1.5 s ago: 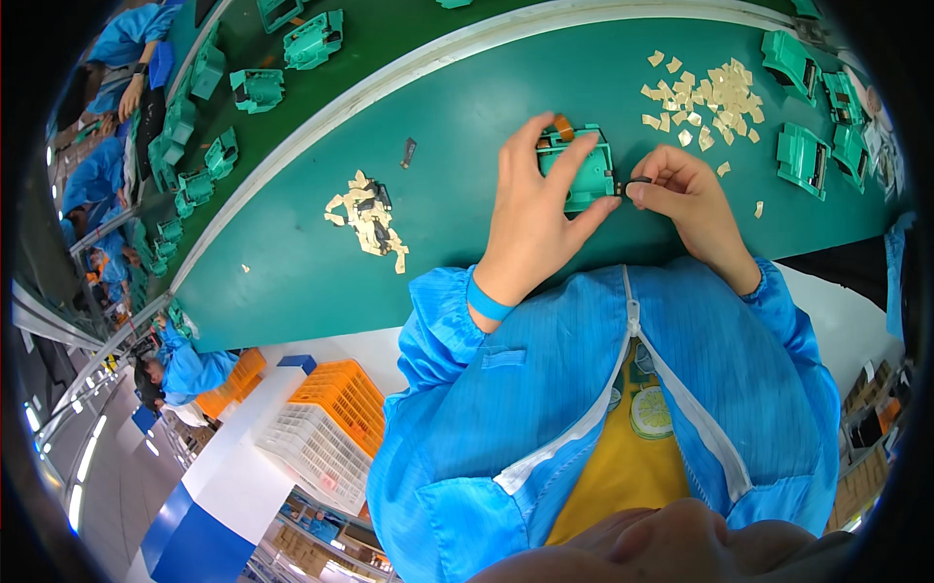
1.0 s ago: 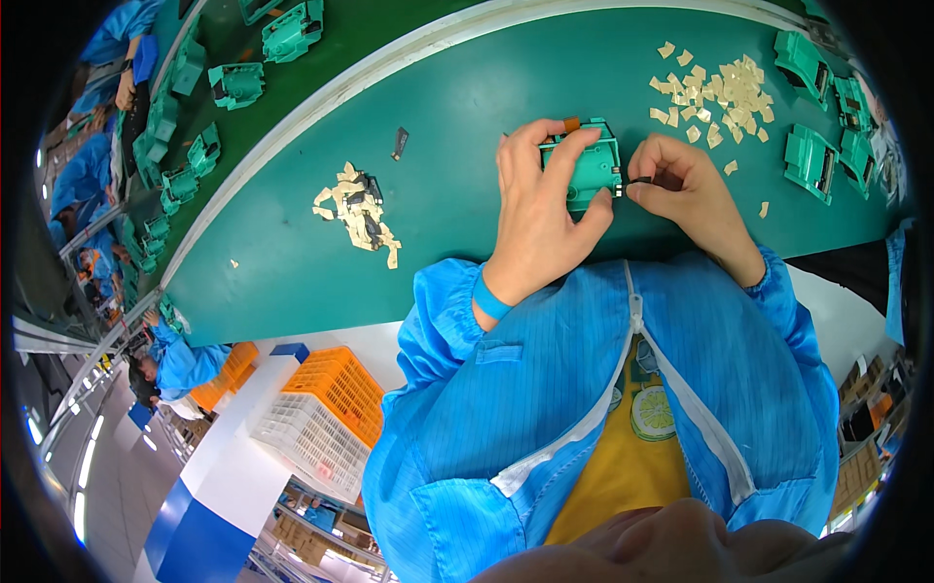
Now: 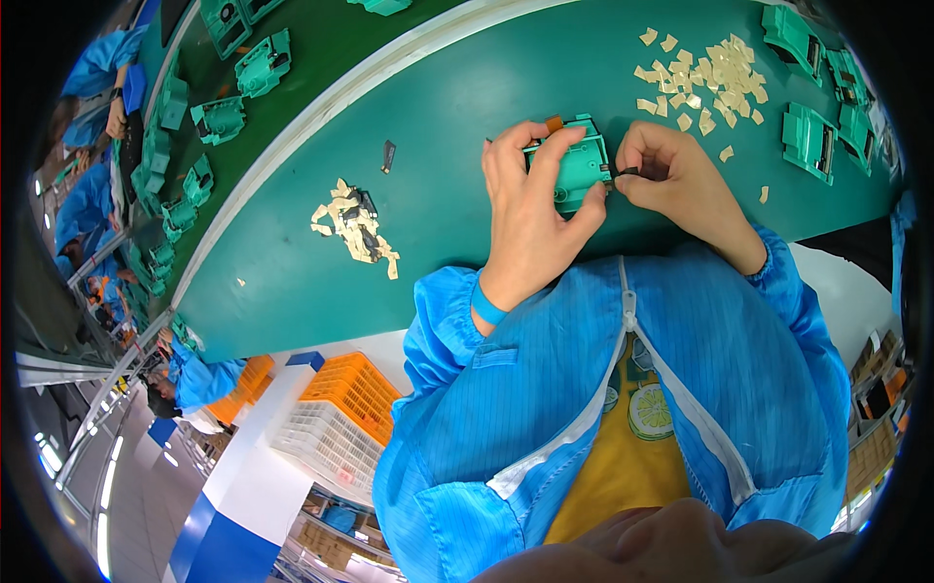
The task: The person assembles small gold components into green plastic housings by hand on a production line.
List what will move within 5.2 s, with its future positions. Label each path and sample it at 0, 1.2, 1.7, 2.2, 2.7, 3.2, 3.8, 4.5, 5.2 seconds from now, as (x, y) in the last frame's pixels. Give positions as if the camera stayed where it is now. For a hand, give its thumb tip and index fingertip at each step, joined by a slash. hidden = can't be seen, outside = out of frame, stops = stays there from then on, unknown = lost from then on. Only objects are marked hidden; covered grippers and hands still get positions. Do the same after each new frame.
green plastic housing: (575, 163) (633, 184) (625, 183) (616, 178) (564, 157) outside outside stops
black strip with gold contacts: (623, 175) (631, 182) (622, 187) (616, 187) (609, 147) hidden hidden hidden hidden
black strip with gold contacts: (388, 156) (388, 156) (388, 156) (388, 156) (388, 156) (406, 139) (593, 130) (702, 117) (729, 93)
left hand: (588, 190)/(580, 134) (614, 209)/(596, 136) (597, 206)/(586, 142) (594, 202)/(578, 142) (593, 178)/(572, 111) (414, 137)/(398, 132) (571, 136)/(564, 118) (662, 116)/(653, 92) (695, 106)/(698, 97)
right hand: (621, 185)/(633, 176) (635, 191)/(649, 197) (629, 195)/(642, 196) (622, 189)/(642, 182) (615, 156)/(616, 114) outside (599, 124)/(595, 139) (689, 126)/(684, 123) (706, 109)/(695, 96)

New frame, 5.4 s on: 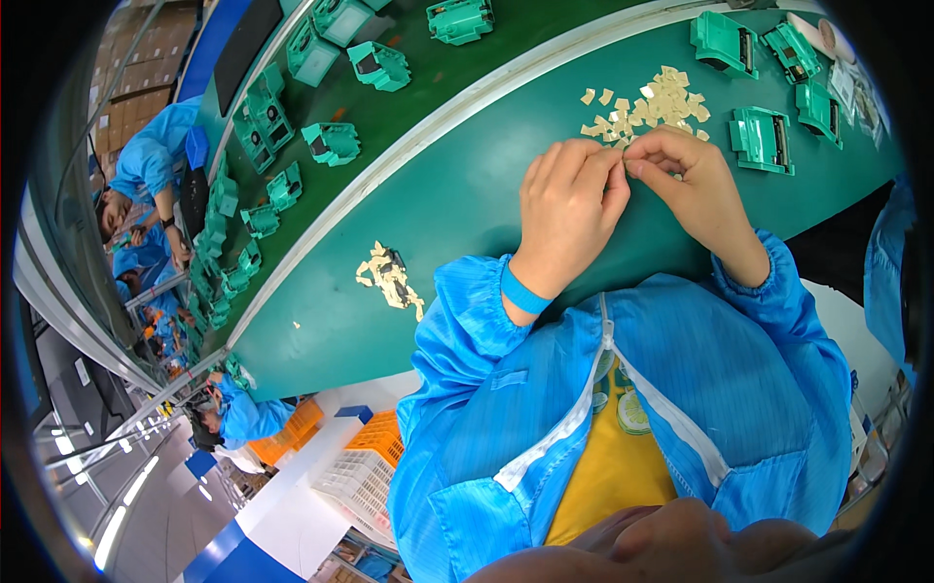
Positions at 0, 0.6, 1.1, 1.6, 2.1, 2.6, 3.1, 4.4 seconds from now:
black strip with gold contacts: (622, 152) (634, 148) (641, 145) (648, 142) (654, 138) (634, 144) (608, 172) hidden
left hand: (614, 167)/(616, 158) (630, 159)/(627, 151) (613, 115)/(608, 118) (651, 143)/(647, 132) (645, 148)/(646, 142) (621, 157)/(621, 149) (595, 172)/(595, 170) (530, 217)/(528, 209)
right hand: (636, 163)/(628, 154) (648, 158)/(642, 149) (689, 129)/(673, 114) (673, 129)/(676, 124) (669, 150)/(670, 144) (664, 111)/(669, 109) (642, 131)/(637, 125) outside

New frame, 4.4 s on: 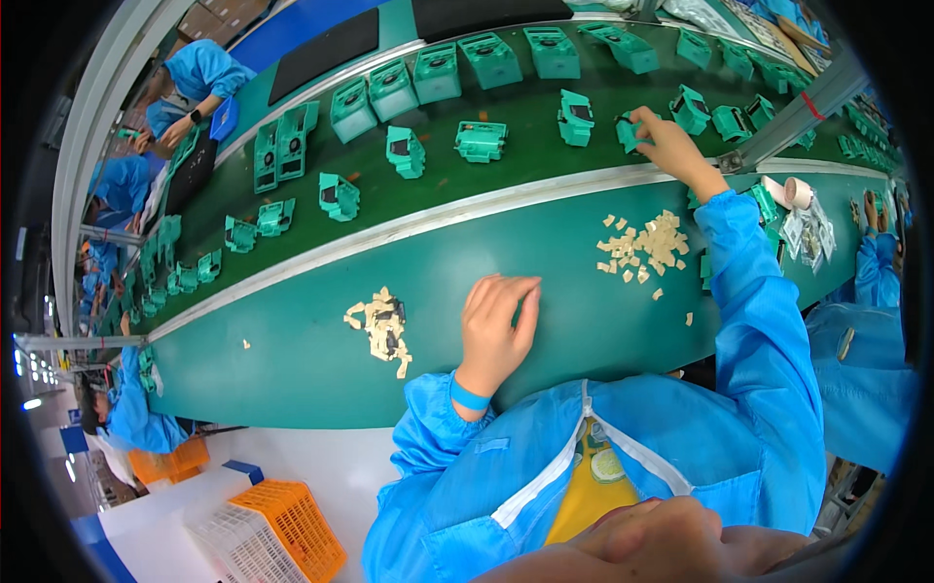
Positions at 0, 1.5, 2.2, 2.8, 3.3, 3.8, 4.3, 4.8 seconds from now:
green plastic housing: (632, 133) (582, 276) (576, 283) (579, 283) (580, 280) (584, 283) (586, 285) (593, 289)
black strip with gold contacts: hidden (606, 297) (610, 302) (609, 306) (605, 302) (603, 304) (598, 309) (597, 315)
left hand: (533, 293)/(535, 284) (577, 320)/(565, 277) (583, 319)/(583, 272) (585, 316)/(584, 274) (583, 315)/(580, 275) (583, 314)/(579, 275) (587, 322)/(582, 275) (578, 331)/(575, 282)
right hand: (641, 146)/(633, 119) (615, 298)/(622, 299) (604, 308)/(617, 303) (603, 311)/(615, 306) (605, 311)/(616, 309) (606, 307)/(613, 306) (603, 309)/(609, 311) (603, 317)/(606, 319)

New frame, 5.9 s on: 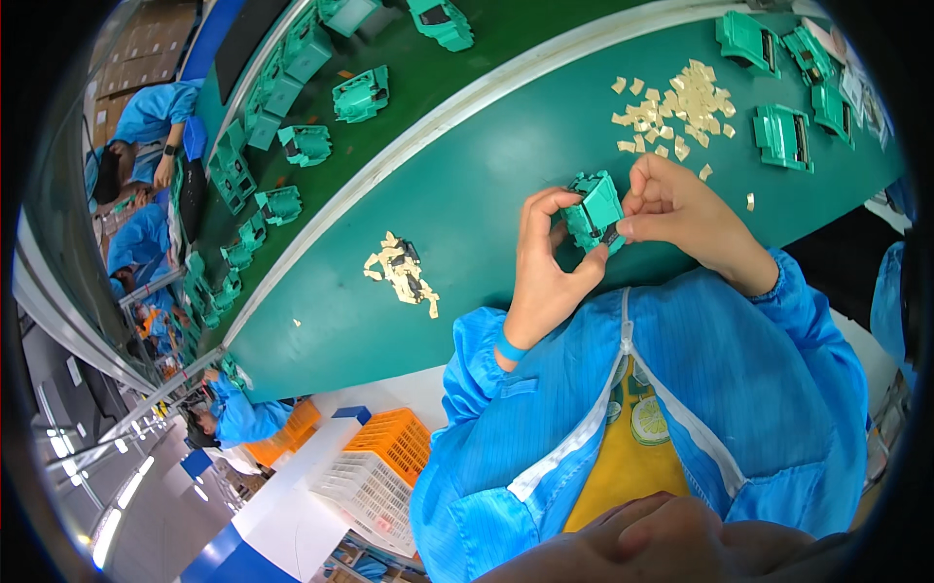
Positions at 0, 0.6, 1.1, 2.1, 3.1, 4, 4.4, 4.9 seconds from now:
green plastic housing: (594, 213) (524, 45) (480, 13) stops
black strip with gold contacts: hidden (418, 328) (422, 312) (583, 140) (599, 117) (613, 109) (621, 99) (632, 86)
left hand: (596, 252)/(576, 196) (573, 226)/(544, 197) (440, 306)/(431, 305) (583, 142)/(569, 123) (595, 131)/(586, 119) (607, 119)/(604, 117) (637, 113)/(628, 92) (624, 112)/(622, 108)
right hand: (620, 227)/(636, 199) (549, 28)/(554, 20) (576, 48)/(568, 19) (612, 125)/(604, 121) (618, 131)/(612, 128) (665, 86)/(653, 80) (665, 82)/(658, 74) (646, 108)/(646, 94)

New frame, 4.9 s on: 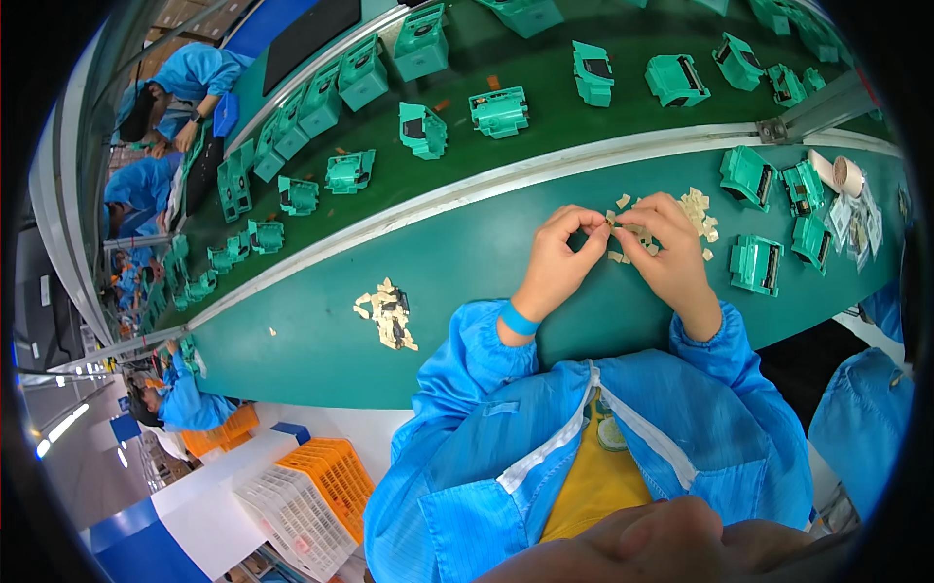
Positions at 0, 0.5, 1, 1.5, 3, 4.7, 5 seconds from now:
green plastic housing: (676, 80) (676, 80) (676, 80) (676, 80) (562, 326) (601, 267) (602, 265)
black strip with gold contacts: (610, 220) (609, 236) (612, 225) hidden hidden (633, 282) (631, 280)
left hand: (603, 231)/(603, 226) (602, 243)/(600, 238) (601, 236)/(601, 231) (609, 242)/(617, 235) (532, 246)/(529, 241) (604, 293)/(602, 247) (605, 291)/(601, 245)
right hand: (624, 232)/(627, 219) (622, 247)/(619, 238) (659, 215)/(661, 211) (642, 203)/(649, 221) (604, 342)/(554, 249) (628, 287)/(636, 283) (626, 286)/(634, 282)

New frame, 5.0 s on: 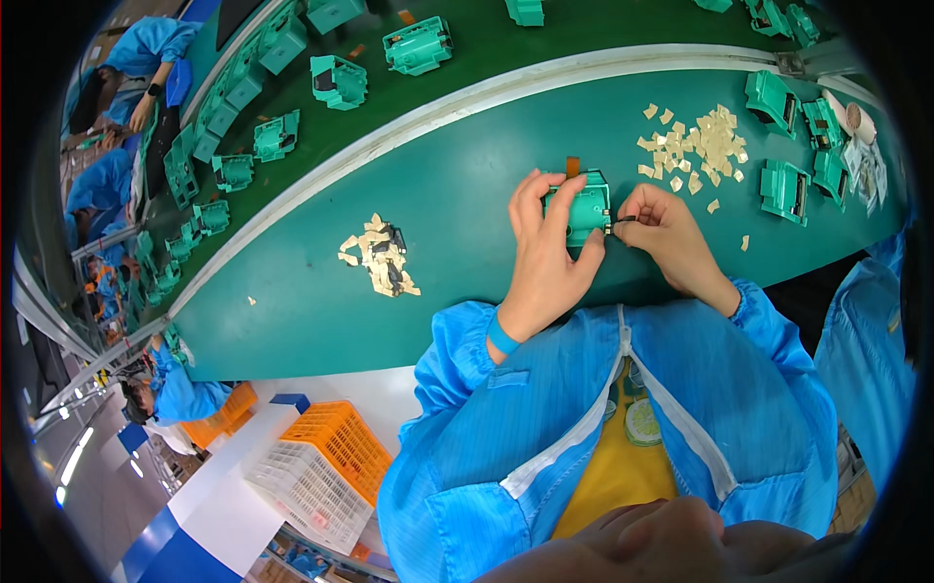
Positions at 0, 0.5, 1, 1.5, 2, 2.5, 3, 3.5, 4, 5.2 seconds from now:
green plastic housing: (582, 207) (588, 204) (593, 198) (597, 196) (605, 195) (613, 195) (625, 197) (621, 198) (627, 189) outside
left hand: (590, 235)/(582, 181) (594, 230)/(586, 181) (596, 225)/(588, 176) (600, 226)/(591, 176) (605, 224)/(594, 174) (605, 220)/(595, 171) (615, 231)/(597, 170) (604, 233)/(597, 176) (614, 226)/(602, 169) (437, 249)/(422, 250)
right hand: (616, 230)/(625, 224) (617, 227)/(627, 222) (620, 223)/(629, 218) (631, 224)/(638, 217) (631, 216)/(641, 214) (628, 210)/(640, 209) (635, 218)/(640, 219) (629, 227)/(636, 227) (631, 208)/(640, 184) (607, 168)/(597, 148)

